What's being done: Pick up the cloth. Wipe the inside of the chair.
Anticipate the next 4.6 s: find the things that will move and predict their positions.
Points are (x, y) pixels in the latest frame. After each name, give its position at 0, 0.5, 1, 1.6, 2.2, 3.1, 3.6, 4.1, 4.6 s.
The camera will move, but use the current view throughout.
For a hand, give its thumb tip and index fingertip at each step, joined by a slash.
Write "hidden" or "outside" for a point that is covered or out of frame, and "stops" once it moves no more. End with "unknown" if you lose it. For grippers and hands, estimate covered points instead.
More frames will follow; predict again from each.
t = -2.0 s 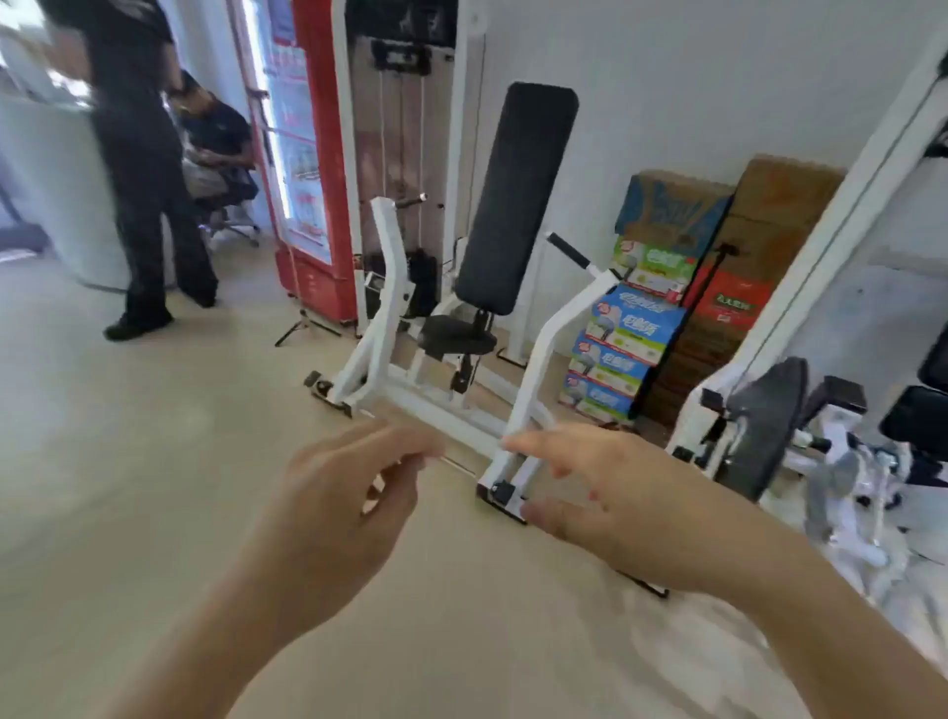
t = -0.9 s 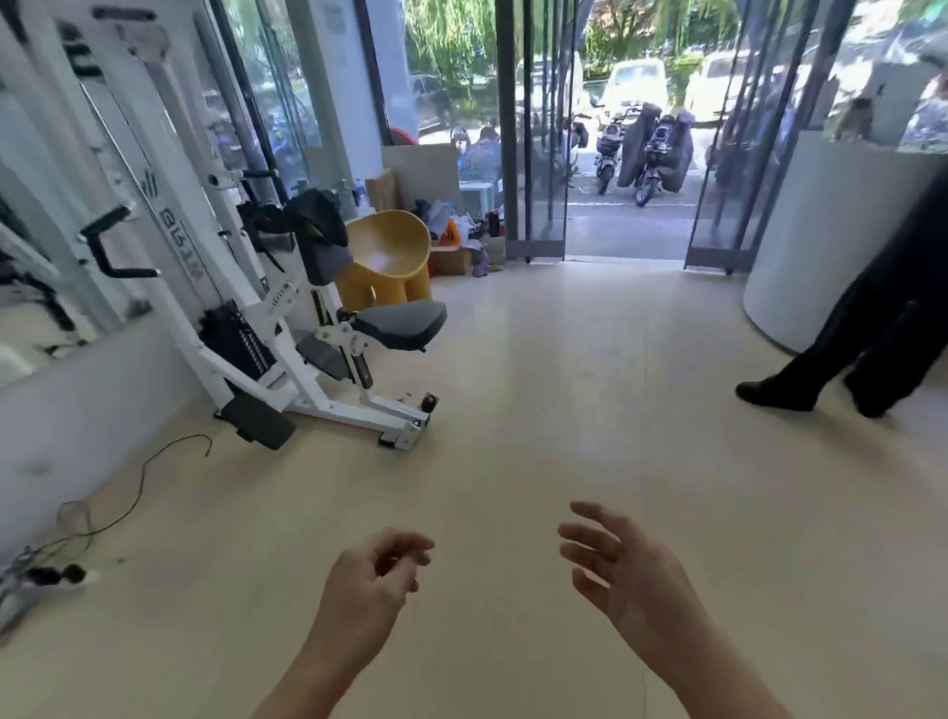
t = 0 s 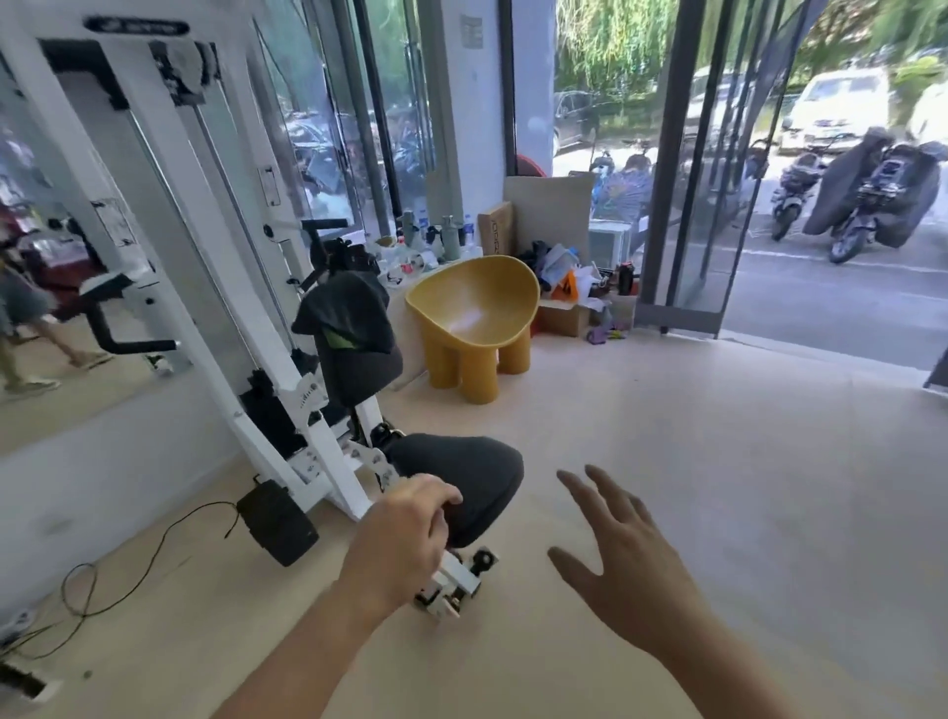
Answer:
dark gray and green cloth: (344, 310) (344, 310) (347, 303) (481, 247) (555, 220) (506, 208) (530, 192) (542, 210) (528, 212)
left hand: (436, 511)/(459, 498) (435, 338)/(427, 332) (376, 304)/(361, 313) (481, 257)/(462, 249) (532, 202)/(536, 204) (495, 193)/(492, 201) (526, 213)/(524, 210) (520, 220)/(522, 222) (500, 217)/(502, 213)
right hand: (549, 543)/(563, 459) (483, 320)/(483, 274) (400, 297)/(396, 277) (461, 216)/(463, 237) (577, 223)/(571, 211) (533, 203)/(523, 203) (538, 183)/(528, 172) (548, 181)/(542, 182) (541, 202)/(539, 203)

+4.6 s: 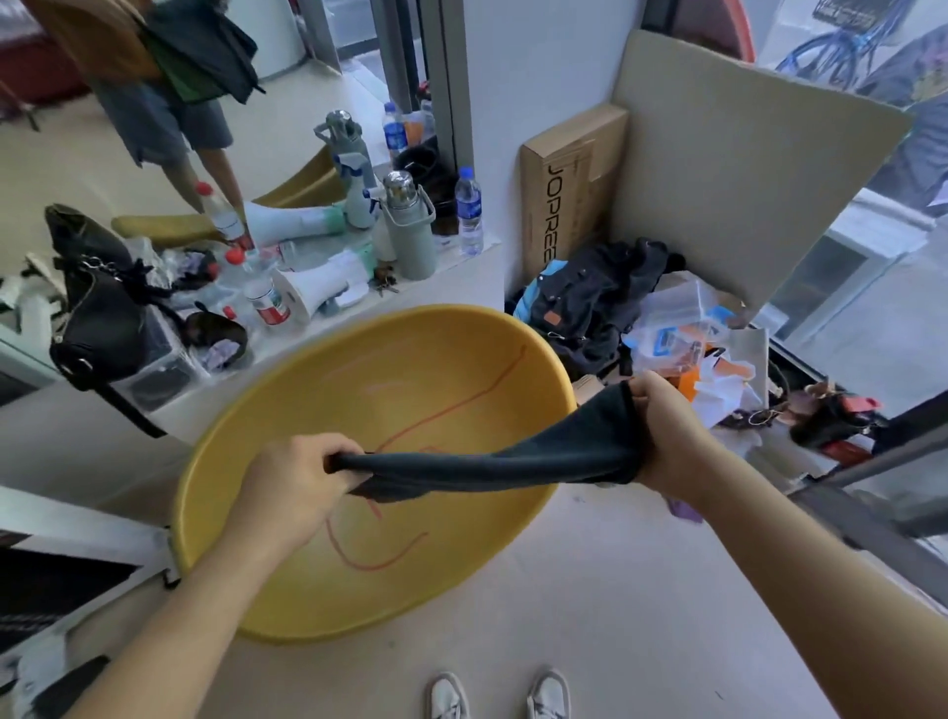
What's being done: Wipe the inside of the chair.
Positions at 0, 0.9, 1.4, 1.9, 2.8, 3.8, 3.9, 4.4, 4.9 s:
dark gray and green cloth: (511, 463) (445, 555) (457, 545) (454, 510) (459, 561) (453, 552) (445, 550) (421, 568) (414, 610)
left hand: (360, 467)/(369, 463) (455, 574)/(469, 562) (428, 582)/(438, 574) (427, 585)/(425, 580) (389, 621)/(395, 597) (410, 633)/(407, 618) (399, 629)/(406, 615) (387, 627)/(402, 617) (378, 632)/(391, 626)
right hand: (616, 387)/(596, 399) (434, 545)/(427, 525) (460, 534)/(446, 531) (429, 508)/(421, 496) (431, 549)/(422, 534) (433, 538)/(429, 521) (427, 541)/(426, 528) (400, 556)/(396, 541) (385, 597)/(375, 594)

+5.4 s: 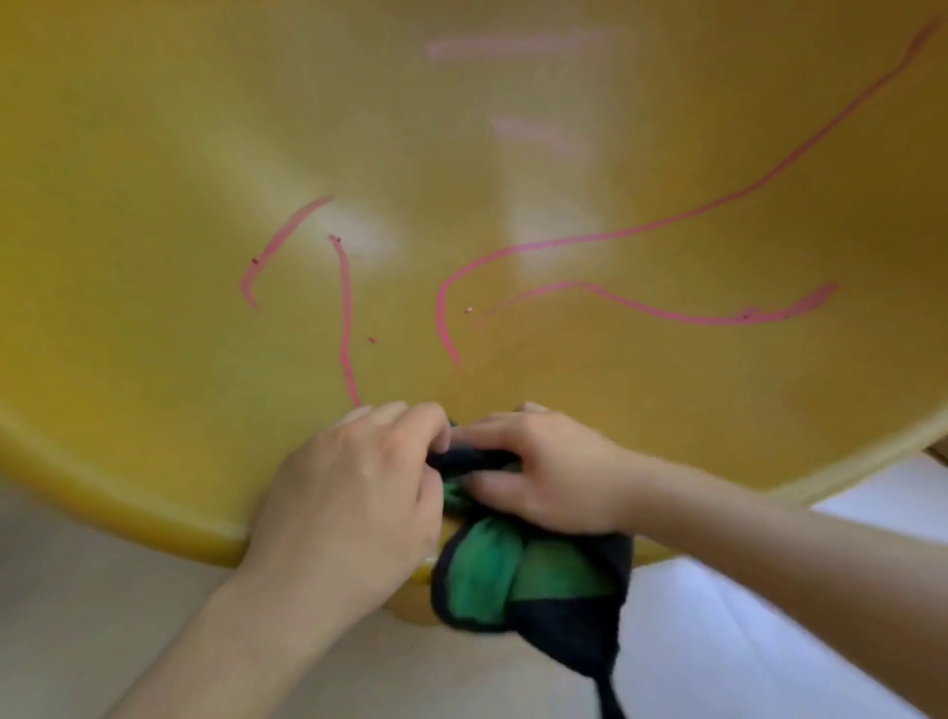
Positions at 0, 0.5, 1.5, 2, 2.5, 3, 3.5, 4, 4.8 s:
dark gray and green cloth: (530, 556) (465, 515) (509, 451) (439, 441) (358, 459) (361, 500) (289, 492) (227, 491) (153, 477)
left hand: (427, 476)/(434, 471) (365, 588)/(320, 526) (269, 470)/(242, 485) (187, 431)/(153, 485) (180, 422)/(140, 475) (135, 431)/(134, 443) outside outside outside
right hand: (466, 467)/(419, 438) (435, 424)/(404, 386) (509, 371)/(501, 365) (395, 449)/(390, 413) (351, 441)/(322, 422) (306, 465)/(304, 478) (222, 447)/(216, 448) (181, 425)/(141, 415) (22, 382)/(68, 417)

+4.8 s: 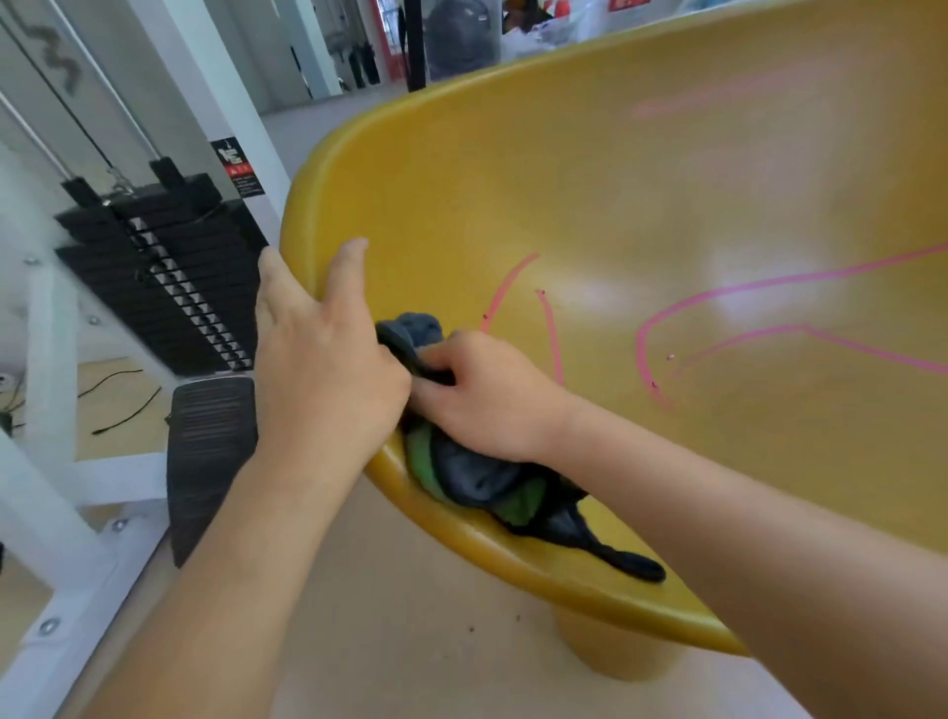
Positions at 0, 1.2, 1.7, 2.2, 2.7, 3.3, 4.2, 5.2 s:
dark gray and green cloth: (481, 467) (699, 494) (693, 415) (640, 513) (738, 331) (689, 452) (393, 381) (471, 398)
left hand: (361, 337)/(353, 233) (584, 397)/(554, 373) (633, 380)/(595, 332) (558, 413)/(506, 427) (545, 213)/(528, 215) (548, 317)/(580, 258) (341, 267)/(314, 180) (309, 236)/(275, 160)
right hand: (408, 389)/(437, 416) (634, 387)/(654, 417) (815, 280)/(749, 289) (721, 513)/(704, 484) (896, 253)/(868, 237) (852, 348)/(808, 345) (372, 345)/(389, 352) (465, 379)/(456, 346)

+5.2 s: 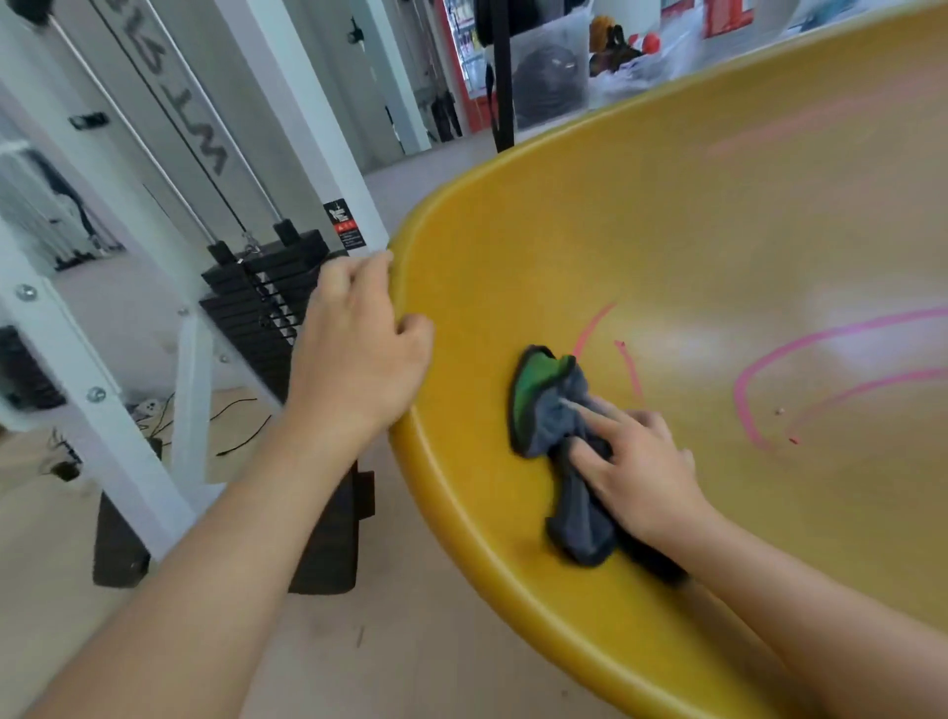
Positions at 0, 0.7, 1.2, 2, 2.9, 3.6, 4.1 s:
dark gray and green cloth: (570, 452) (486, 406) (498, 435) (694, 533) (686, 411) (563, 350) (603, 380)
left hand: (422, 302)/(393, 234) (393, 285)/(391, 273) (462, 310)/(482, 284) (785, 551)/(707, 455) (724, 415)/(725, 386) (612, 382)/(608, 347) (645, 372)/(647, 336)
right hand: (565, 434)/(553, 396) (471, 338)/(471, 318) (472, 370)/(458, 351) (928, 481)/(887, 441) (939, 482)/(900, 462) (857, 490)/(878, 502) (903, 438)/(874, 449)

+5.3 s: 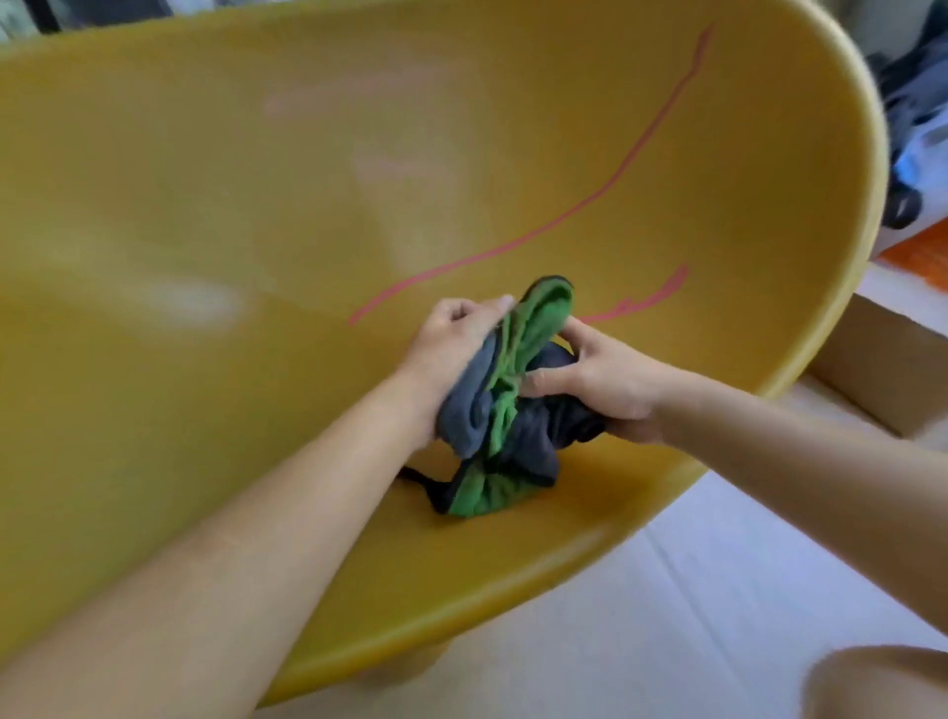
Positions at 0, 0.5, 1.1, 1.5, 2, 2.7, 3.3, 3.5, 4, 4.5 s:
dark gray and green cloth: (511, 408) (460, 374) (641, 431) (762, 446) (490, 297) (41, 383) outside outside (197, 226) (202, 300)
left hand: (517, 305)/(498, 327) (451, 339)/(447, 315) (660, 402)/(697, 377) (785, 412)/(803, 363) (390, 293)/(409, 224) outside outside outside outside outside
right hand: (503, 396)/(503, 329) (559, 367)/(537, 368) (669, 305)/(624, 322) (749, 210)/(655, 266) (508, 248)/(501, 230) outside outside outside (180, 214)/(187, 179) (155, 280)/(167, 251)

